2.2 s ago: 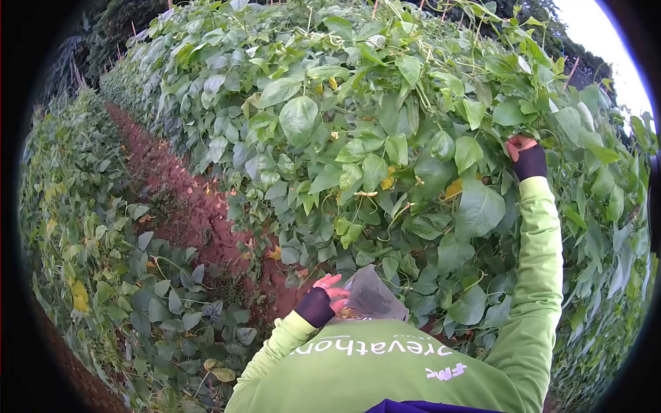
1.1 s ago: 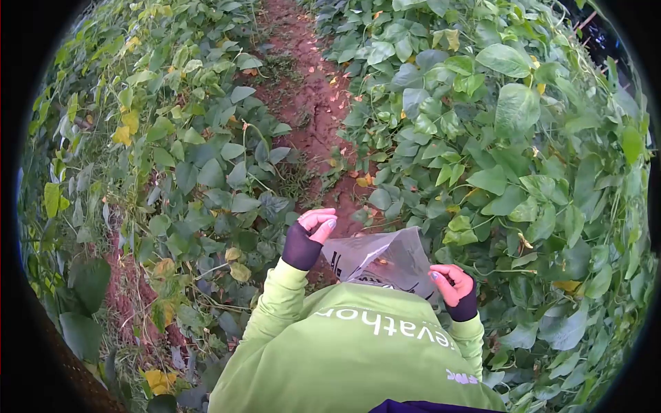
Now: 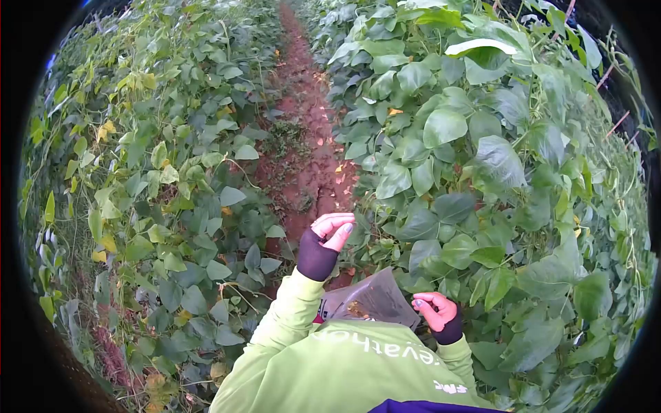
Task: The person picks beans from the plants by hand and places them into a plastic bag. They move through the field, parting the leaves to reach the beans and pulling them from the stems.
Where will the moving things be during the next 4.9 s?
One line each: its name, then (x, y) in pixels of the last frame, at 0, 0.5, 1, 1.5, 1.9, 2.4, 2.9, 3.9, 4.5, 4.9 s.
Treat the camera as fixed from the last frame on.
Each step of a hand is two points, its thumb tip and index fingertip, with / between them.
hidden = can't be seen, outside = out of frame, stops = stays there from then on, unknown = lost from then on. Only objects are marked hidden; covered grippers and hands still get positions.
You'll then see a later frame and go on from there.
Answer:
left hand: (349, 227)/(352, 220) (249, 99)/(251, 92) (266, 76)/(266, 71) (314, 44)/(315, 41) (316, 31)/(319, 29) (315, 31)/(318, 30) (321, 32)/(324, 31) (300, 37)/(302, 36) stops
right hand: (419, 302)/(416, 296) (335, 186)/(334, 181) (328, 119)/(325, 118) (349, 82)/(347, 82) (326, 46)/(328, 43) outside outside outside outside outside

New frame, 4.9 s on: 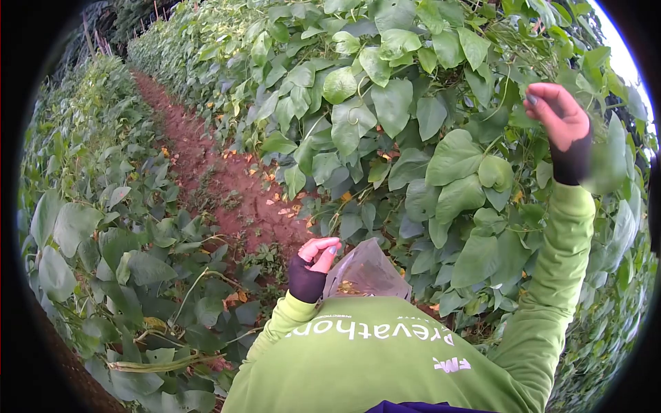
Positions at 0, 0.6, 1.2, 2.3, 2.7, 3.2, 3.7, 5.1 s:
clear plastic bag: (366, 275) (361, 281) (207, 106) stops
left hand: (333, 249)/(337, 242) (296, 270)/(299, 262) (248, 236)/(249, 232) (211, 85)/(214, 82) (246, 61)/(251, 54) (241, 57)/(244, 52) (218, 90)/(217, 90) (162, 110)/(164, 107)
right hand: (532, 103)/(528, 92) (377, 273)/(372, 268) (288, 211)/(282, 208) (213, 77)/(214, 69) (208, 83)/(208, 76) (210, 86)/(209, 80) (211, 92)/(211, 87) (254, 23)/(263, 17)

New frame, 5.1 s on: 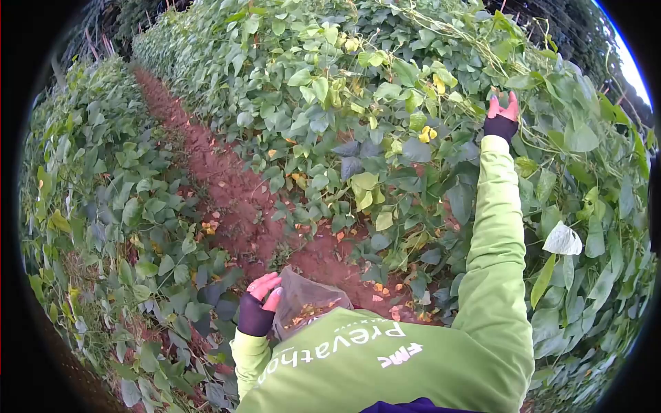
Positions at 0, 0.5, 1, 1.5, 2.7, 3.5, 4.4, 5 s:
left hand: (279, 294)/(279, 280) (237, 251)/(238, 240) (232, 242)/(234, 232) (222, 223)/(224, 215) (245, 221)/(248, 209) (244, 230)/(247, 219) (237, 214)/(241, 206) (349, 117)/(351, 114)
right hand: (493, 97)/(510, 94) (507, 96)/(511, 98) (412, 94)/(414, 80) (387, 76)/(398, 74) (411, 84)/(413, 84) (329, 112)/(325, 104) (379, 80)/(381, 71) (356, 121)/(355, 91)

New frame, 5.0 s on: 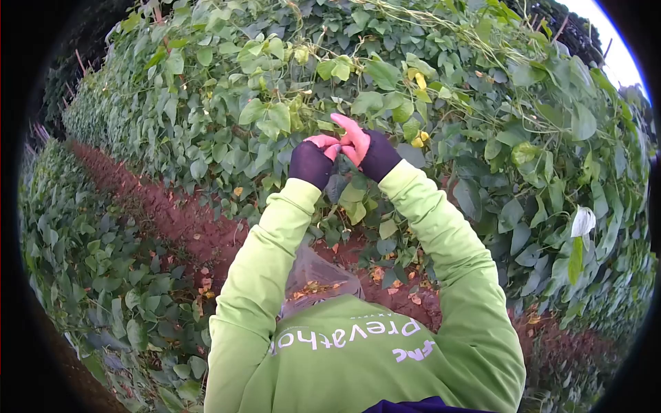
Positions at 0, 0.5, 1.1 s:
left hand: (334, 148)/(334, 142) (330, 163)/(327, 159) (294, 287)/(294, 282)
right hand: (344, 150)/(336, 116) (347, 159)/(342, 155) (288, 156)/(281, 151)

